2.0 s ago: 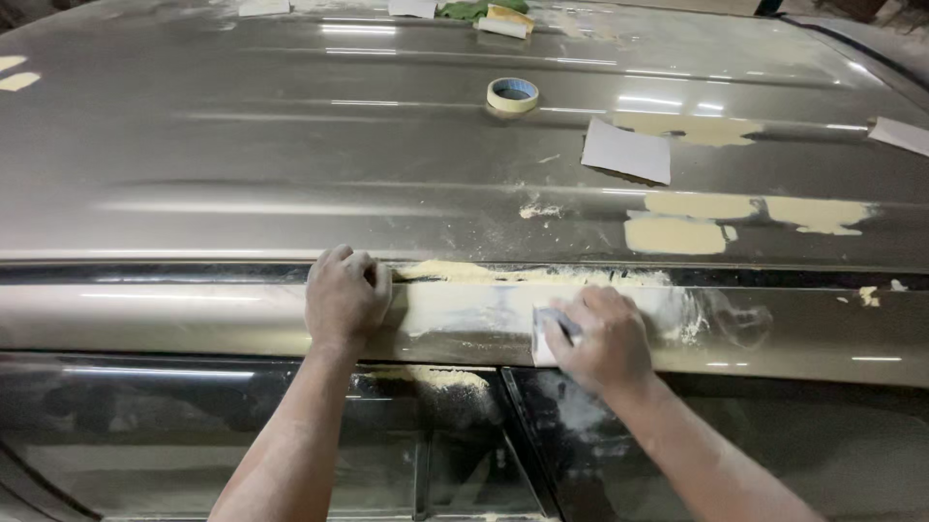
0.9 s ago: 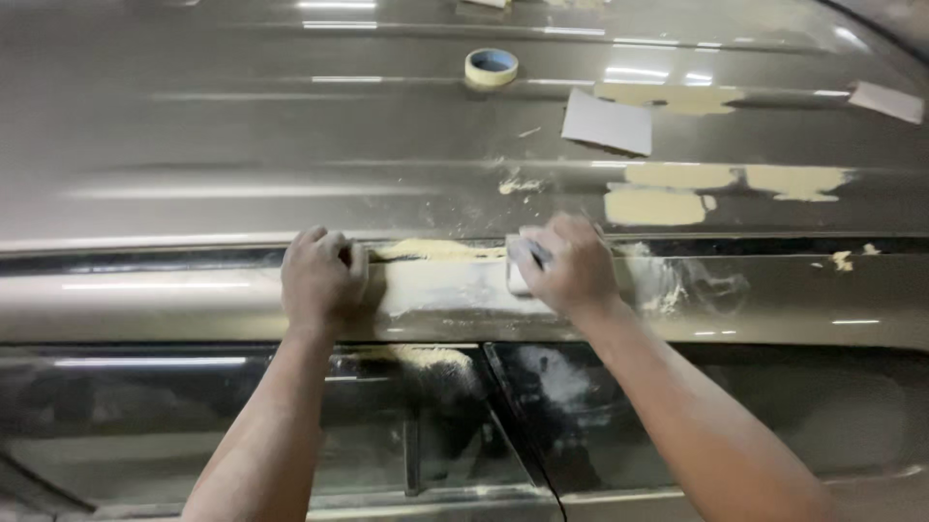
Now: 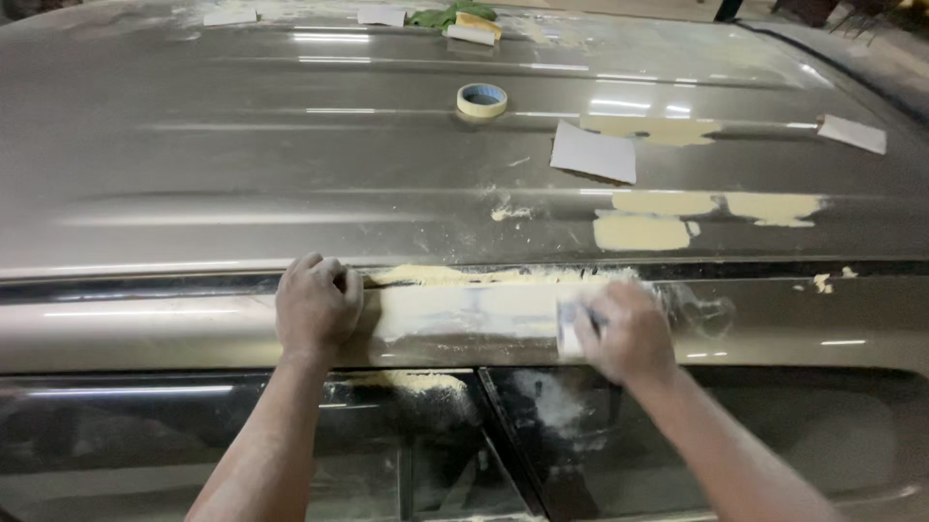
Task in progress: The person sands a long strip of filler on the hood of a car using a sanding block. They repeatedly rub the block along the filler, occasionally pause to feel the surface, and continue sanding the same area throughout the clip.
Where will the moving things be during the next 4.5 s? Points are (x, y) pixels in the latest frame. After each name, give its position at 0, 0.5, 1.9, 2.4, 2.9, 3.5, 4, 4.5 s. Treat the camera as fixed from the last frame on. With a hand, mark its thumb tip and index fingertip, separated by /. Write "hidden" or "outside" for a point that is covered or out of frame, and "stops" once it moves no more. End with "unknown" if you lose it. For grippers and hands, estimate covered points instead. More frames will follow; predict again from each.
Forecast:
sanding block wrapped in white sandpaper: (575, 328) (597, 320) (584, 339) (576, 319) (573, 304) (571, 299) (567, 294) (569, 304)
left hand: (348, 272)/(341, 287) (351, 271)/(337, 280) (352, 276)/(341, 292) (353, 273)/(343, 287) (354, 267)/(344, 276) (352, 261)/(342, 274) (353, 263)/(343, 278) (348, 260)/(339, 269)
right hand: (579, 307)/(580, 299) (606, 302)/(611, 300) (587, 318)/(591, 314) (580, 306)/(583, 299) (569, 299)/(579, 282) (548, 341)/(566, 281) (543, 329)/(561, 276) (544, 328)/(560, 289)

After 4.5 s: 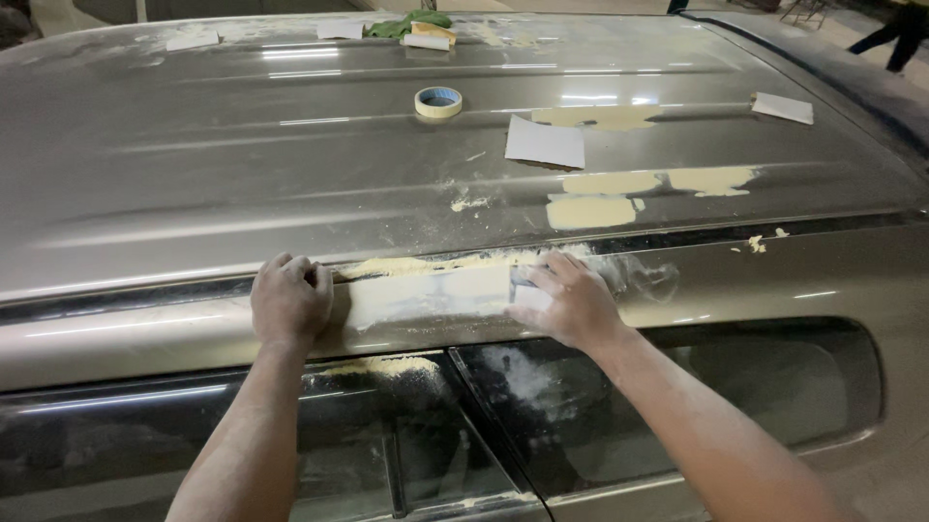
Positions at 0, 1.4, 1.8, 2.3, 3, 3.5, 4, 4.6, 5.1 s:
sanding block wrapped in white sandpaper: (530, 289) (515, 298) (506, 312) (486, 305) (464, 274) (485, 277) (515, 275) (552, 299) (568, 304)
right hand: (508, 313)/(521, 276) (499, 295)/(509, 281) (494, 314)/(499, 292) (469, 306)/(479, 291) (447, 275)/(457, 263) (476, 276)/(484, 264) (510, 266)/(511, 259) (551, 289)/(551, 284) (571, 293)/(572, 287)

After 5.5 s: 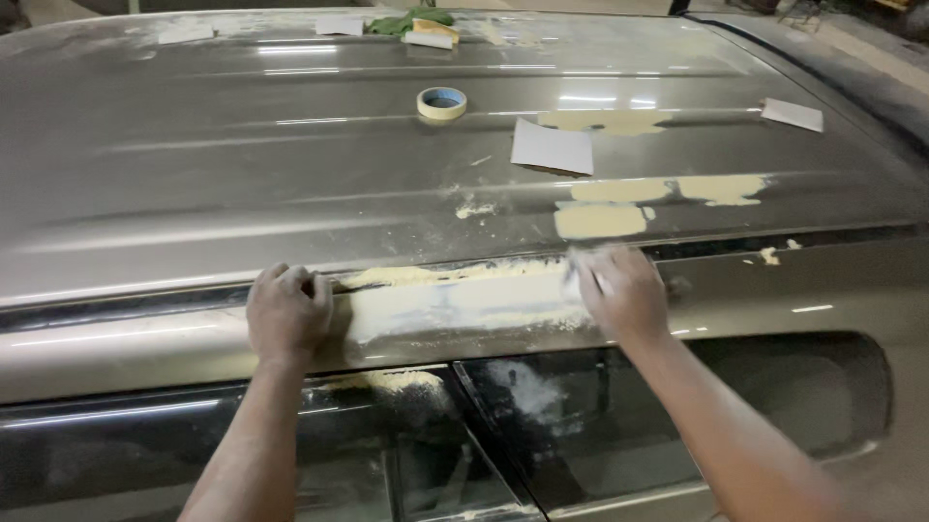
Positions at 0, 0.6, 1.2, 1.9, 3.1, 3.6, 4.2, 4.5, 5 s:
sanding block wrapped in white sandpaper: (579, 277) (554, 313) (498, 277) (474, 317) (488, 270) (509, 262) (533, 258) (582, 373) outside
left hand: (320, 275)/(310, 291) (320, 276)/(311, 287) (317, 272)/(309, 286) (319, 272)/(311, 283) (318, 275)/(309, 286) (318, 276)/(308, 289) (316, 275)/(308, 290) (437, 321)/(405, 279) (640, 347)/(602, 278)
right hand: (583, 269)/(587, 272) (555, 302)/(559, 299) (494, 269)/(498, 268) (470, 301)/(481, 306) (488, 257)/(498, 271) (513, 252)/(523, 265) (536, 251)/(539, 256) (583, 358)/(581, 348) (664, 509)/(660, 494)

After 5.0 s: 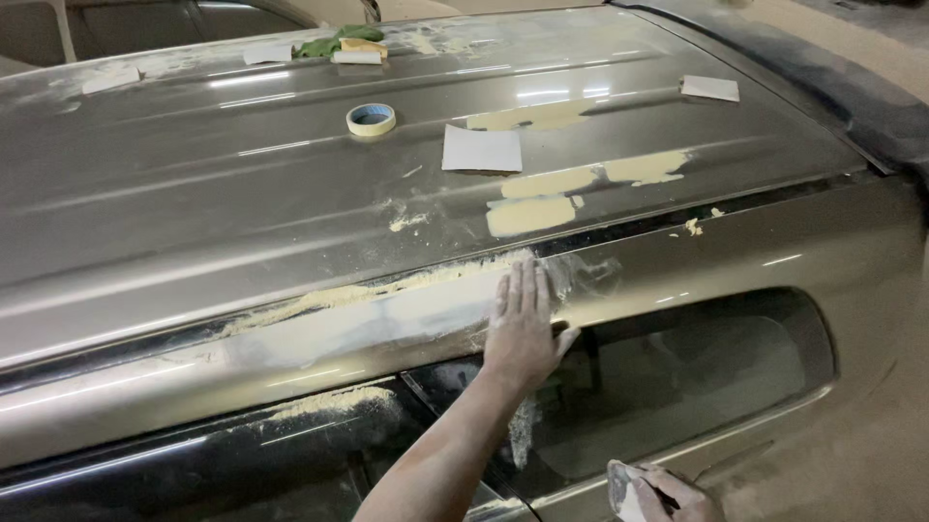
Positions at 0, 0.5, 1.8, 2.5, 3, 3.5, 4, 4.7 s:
sanding block wrapped in white sandpaper: (630, 494) (578, 486) (597, 449) (465, 267) (452, 306) (481, 299) (515, 290) (547, 262)
left hand: (584, 325)/(541, 265) (433, 348)/(396, 293) (542, 349)/(528, 277) (294, 281)/(276, 234) (296, 259)/(264, 218) (294, 257)/(264, 221) stops
right hand: (636, 476)/(632, 462) (583, 470)/(581, 454) (625, 413)/(597, 401) (450, 265)/(471, 252) (444, 307)/(456, 288) (464, 292)/(480, 275) (493, 286)/(510, 272) (539, 254)/(559, 245)

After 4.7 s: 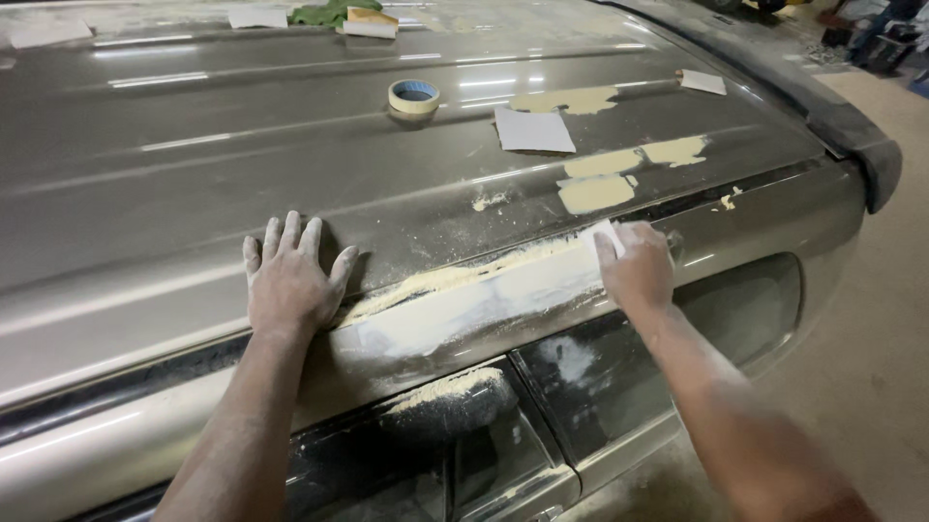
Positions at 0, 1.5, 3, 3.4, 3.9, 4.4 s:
sanding block wrapped in white sandpaper: (605, 244) (597, 251) (598, 261) (583, 241) (575, 247) (529, 272)
right hand: (600, 237)/(614, 228) (585, 252)/(597, 236) (586, 262)/(602, 251) (578, 234)/(592, 231) (566, 245)/(580, 236) (511, 270)/(523, 250)

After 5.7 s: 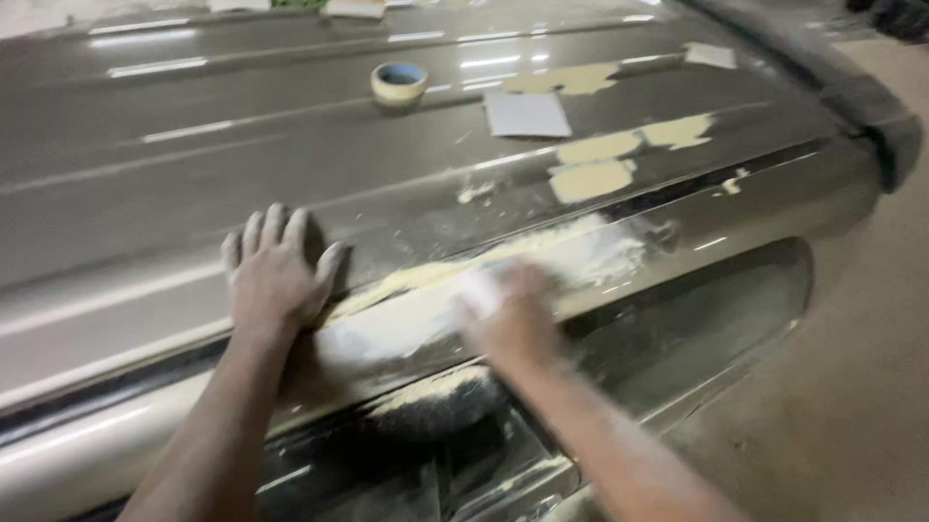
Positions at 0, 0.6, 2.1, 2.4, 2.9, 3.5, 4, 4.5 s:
sanding block wrapped in white sandpaper: (482, 291) (462, 283) (574, 242) (530, 275) (507, 299) (542, 263) (493, 289) (447, 306)
right hand: (466, 305)/(488, 282) (456, 302)/(471, 280) (553, 237)/(562, 240) (512, 283)/(522, 256) (500, 314)/(511, 282) (527, 273)/(539, 253) (474, 307)/(487, 280) (427, 325)/(443, 292)

